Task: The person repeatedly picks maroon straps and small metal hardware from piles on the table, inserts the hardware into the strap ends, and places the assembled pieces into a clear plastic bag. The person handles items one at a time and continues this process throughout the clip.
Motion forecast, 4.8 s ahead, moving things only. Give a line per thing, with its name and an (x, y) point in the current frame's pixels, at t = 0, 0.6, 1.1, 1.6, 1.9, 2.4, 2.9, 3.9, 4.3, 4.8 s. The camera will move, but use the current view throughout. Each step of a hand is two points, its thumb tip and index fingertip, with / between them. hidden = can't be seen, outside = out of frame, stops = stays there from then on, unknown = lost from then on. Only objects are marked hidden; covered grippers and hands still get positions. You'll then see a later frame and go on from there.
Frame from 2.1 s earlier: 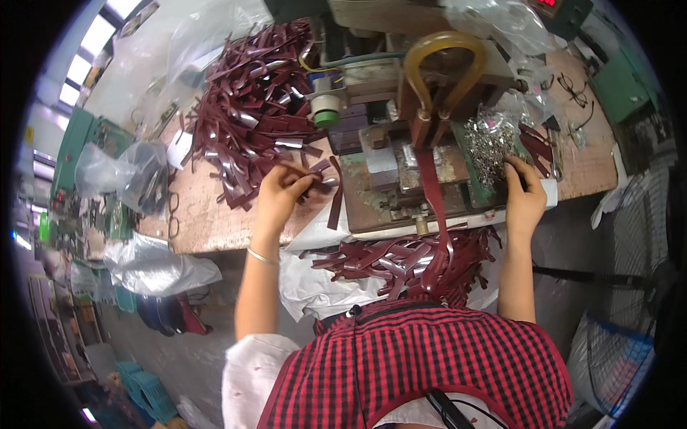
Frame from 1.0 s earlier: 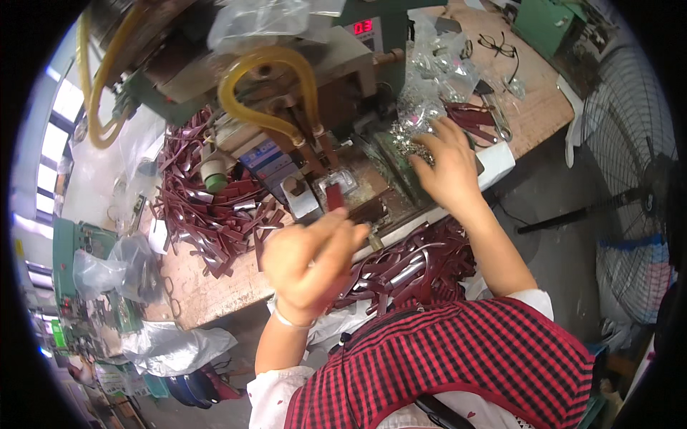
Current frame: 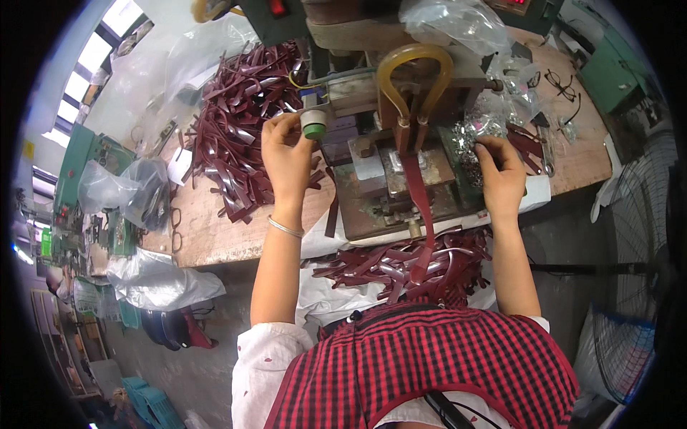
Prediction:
maroon strap: hidden hidden (273, 186) (288, 189) (398, 210) (438, 204) (428, 199) (414, 214) hidden hidden
maroon strap: hidden hidden hidden hidden hidden hidden hidden (262, 157) (417, 208) (426, 214)
small silver metal piece: (477, 142) (451, 132) (404, 145) hidden hidden hidden hidden hidden hidden hidden
small silver metal piece: hidden hidden hidden hidden hidden hidden (477, 144) (400, 147) hidden hidden
left hand: (312, 123)/(297, 122) (282, 131)/(273, 123) (273, 201)/(269, 198) (299, 202)/(292, 193) (422, 201)/(427, 202) (424, 219)/(421, 212) (344, 159)/(323, 151) (255, 154)/(255, 151) (420, 209)/(425, 207) (428, 202)/(434, 199)
right hand: (479, 148)/(480, 140) (458, 146)/(456, 129) (412, 148)/(422, 117) (500, 196)/(510, 179) (483, 164)/(488, 161) (504, 158)/(505, 149) (479, 151)/(478, 141) (408, 148)/(414, 116) (481, 163)/(486, 151) (464, 152)/(465, 136)

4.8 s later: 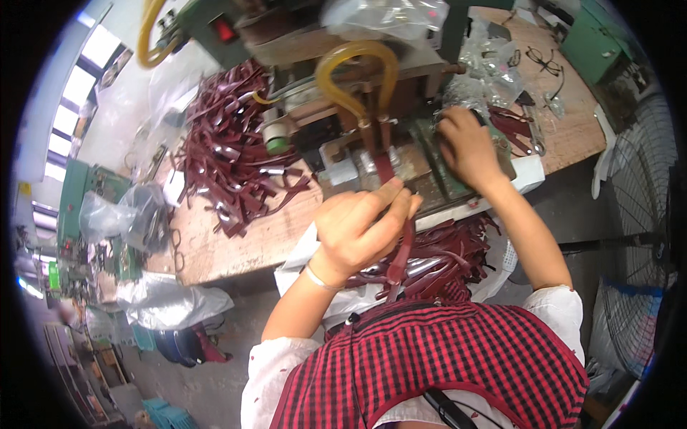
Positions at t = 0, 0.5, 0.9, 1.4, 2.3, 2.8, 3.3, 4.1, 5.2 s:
maroon strap: hidden hidden hidden (273, 195) (393, 211) (399, 205) (399, 205) hidden hidden
maroon strap: hidden hidden hidden hidden hidden hidden hidden (365, 210) (389, 206)
small silver metal piece: hidden (451, 126) (503, 162) (386, 140) hidden hidden hidden hidden hidden
small silver metal piece: hidden hidden hidden hidden hidden hidden (489, 155) (380, 160) hidden
left hand: (406, 200)/(410, 196) (252, 204)/(256, 188) (246, 195)/(248, 187) (277, 191)/(276, 188) (408, 212)/(409, 210) (254, 206)/(255, 195) (270, 189)/(263, 176) (371, 221)/(385, 214) (316, 217)/(310, 212)
right hand: (445, 142)/(444, 126) (457, 133)/(458, 124) (507, 169)/(508, 161) (389, 148)/(394, 119) (439, 129)/(441, 124) (485, 128)/(484, 127) (491, 164)/(489, 153) (398, 162)/(396, 122) (452, 115)/(451, 110)

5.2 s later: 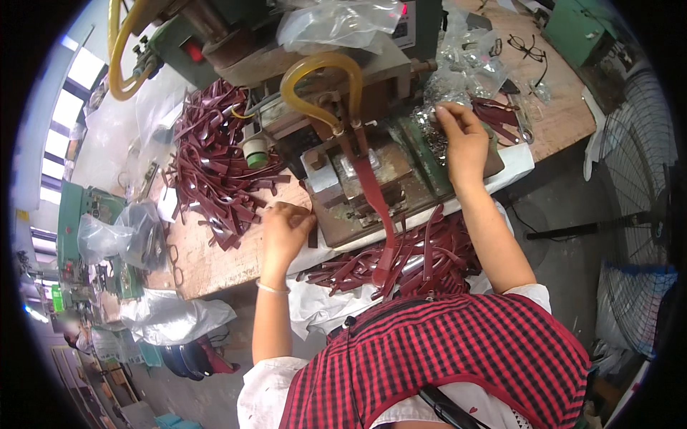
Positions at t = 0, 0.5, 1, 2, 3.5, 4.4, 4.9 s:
maroon strap: hidden hidden (219, 205) (382, 203) hidden hidden hidden
maroon strap: hidden hidden hidden hidden (313, 204) (383, 200) (383, 200)
small silver metal piece: (436, 106) (450, 147) (360, 149) hidden hidden hidden hidden
left hand: (309, 221)/(303, 216) (220, 215)/(215, 214) (225, 195)/(233, 187) (353, 247)/(353, 239) (312, 230)/(309, 212) (291, 257)/(292, 249) (218, 211)/(222, 198)
right hand: (438, 111)/(437, 106) (458, 155)/(454, 142) (367, 149)/(372, 119) (453, 136)/(459, 131) (371, 166)/(373, 121) (456, 136)/(462, 131) (463, 147)/(464, 137)

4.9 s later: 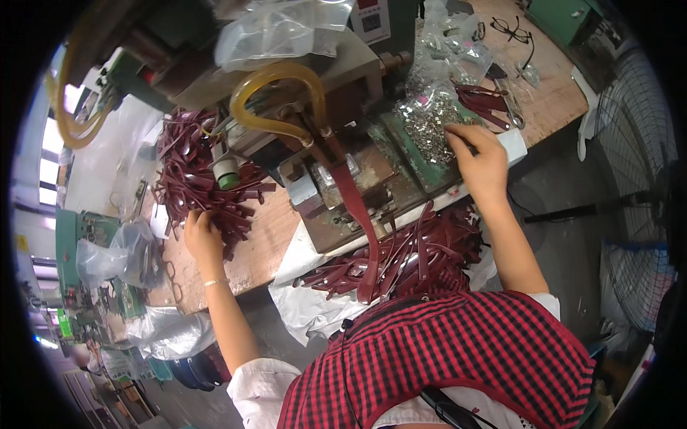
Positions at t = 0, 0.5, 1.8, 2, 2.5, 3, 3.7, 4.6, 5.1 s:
maroon strap: hidden hidden hidden hidden (213, 214) (229, 205) (364, 215) (366, 208) (366, 208)
small silver metal piece: (445, 129) (357, 142) hidden hidden hidden hidden hidden hidden hidden
small silver metal piece: hidden hidden hidden (442, 120) (475, 139) (351, 147) hidden hidden hidden
small silver metal piece: hidden hidden hidden hidden hidden hidden hidden (423, 95) (403, 139)
left hand: (209, 223)/(211, 209) (230, 202)/(227, 198) (360, 255)/(361, 244) (184, 266)/(177, 262) (233, 204)/(227, 211) (231, 201)/(230, 205) (384, 236)/(380, 229) (220, 212)/(212, 216) (255, 205)/(252, 211)
right hand: (451, 139)/(451, 127) (365, 143)/(357, 126) (449, 126)/(449, 117) (450, 125)/(446, 117) (478, 148)/(477, 136) (351, 154)/(356, 122) (438, 136)/(441, 120) (428, 99)/(425, 91) (412, 148)/(406, 132)

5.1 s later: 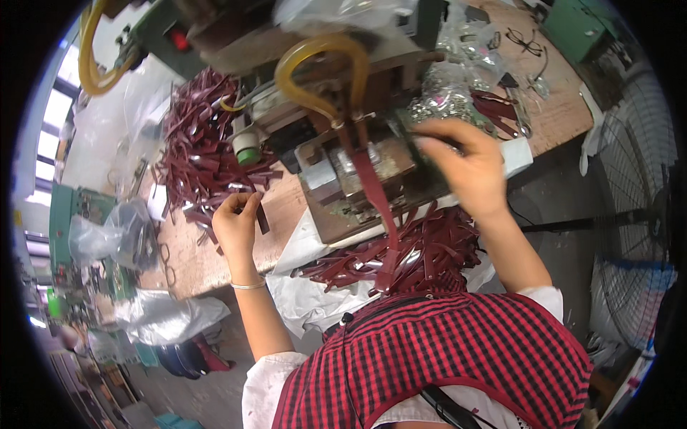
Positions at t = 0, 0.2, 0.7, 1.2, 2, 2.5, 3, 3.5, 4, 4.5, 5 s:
maroon strap: (247, 202) (249, 197) (330, 216) (379, 202) (379, 199) (379, 199) hidden hidden hidden hidden hidden
maroon strap: hidden hidden hidden hidden hidden (240, 179) (246, 210) (374, 205) (375, 199) stops
small silver metal piece: (414, 134) (364, 139) (355, 157) hidden hidden hidden hidden hidden hidden hidden hidden
small silver metal piece: hidden hidden hidden hidden (439, 111) (363, 136) (357, 156) hidden hidden hidden hidden
small silver metal piece: hidden hidden hidden hidden hidden hidden hidden hidden hidden (438, 111) (367, 136)
left hand: (256, 195)/(252, 201) (253, 191)/(251, 193) (351, 228)/(332, 216) (386, 199)/(386, 199) (214, 208)/(213, 199) (223, 182)/(227, 172) (244, 217)/(245, 197) (382, 204)/(388, 202) (271, 244)/(269, 240) (213, 198)/(212, 193) (247, 177)/(246, 170)
right hand: (422, 144)/(416, 128) (367, 139)/(371, 112) (376, 180)/(371, 118) (427, 133)/(431, 122) (443, 116)/(442, 108) (368, 138)/(368, 123) (374, 166)/(368, 116) (446, 127)/(448, 120) (440, 128)/(443, 119) (442, 116)/(442, 112) (370, 139)/(370, 112)

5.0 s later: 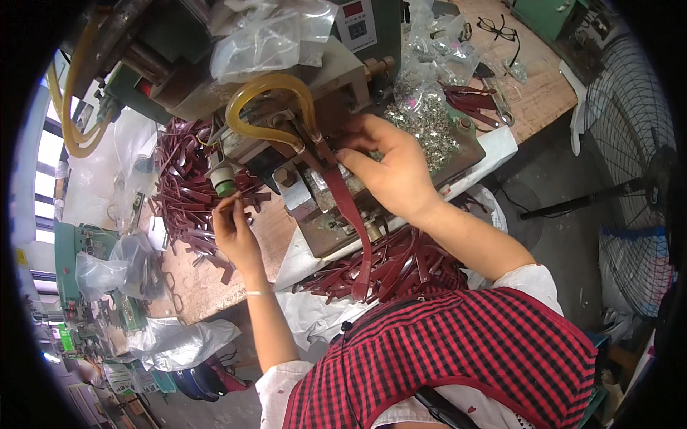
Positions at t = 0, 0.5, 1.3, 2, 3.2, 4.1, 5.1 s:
maroon strap: (235, 198) (314, 230) (358, 210) (358, 210) hidden hidden hidden
maroon strap: hidden hidden hidden (232, 227) (355, 215) (354, 210) (376, 218)
small silver metal piece: (338, 153) (327, 175) hidden hidden hidden hidden hidden
small silver metal piece: hidden hidden hidden hidden hidden (386, 115) (319, 164)
left hand: (238, 203)/(236, 197) (325, 250)/(320, 238) (316, 266)/(313, 261) (236, 221)/(235, 229) (377, 228)/(371, 222) (240, 214)/(227, 222) (212, 236)/(213, 221)
right hand: (341, 155)/(339, 129) (345, 177)/(333, 132) (441, 122)/(442, 114) (433, 137)/(432, 130) (422, 138)/(424, 124) (397, 123)/(394, 114) (328, 162)/(327, 126)

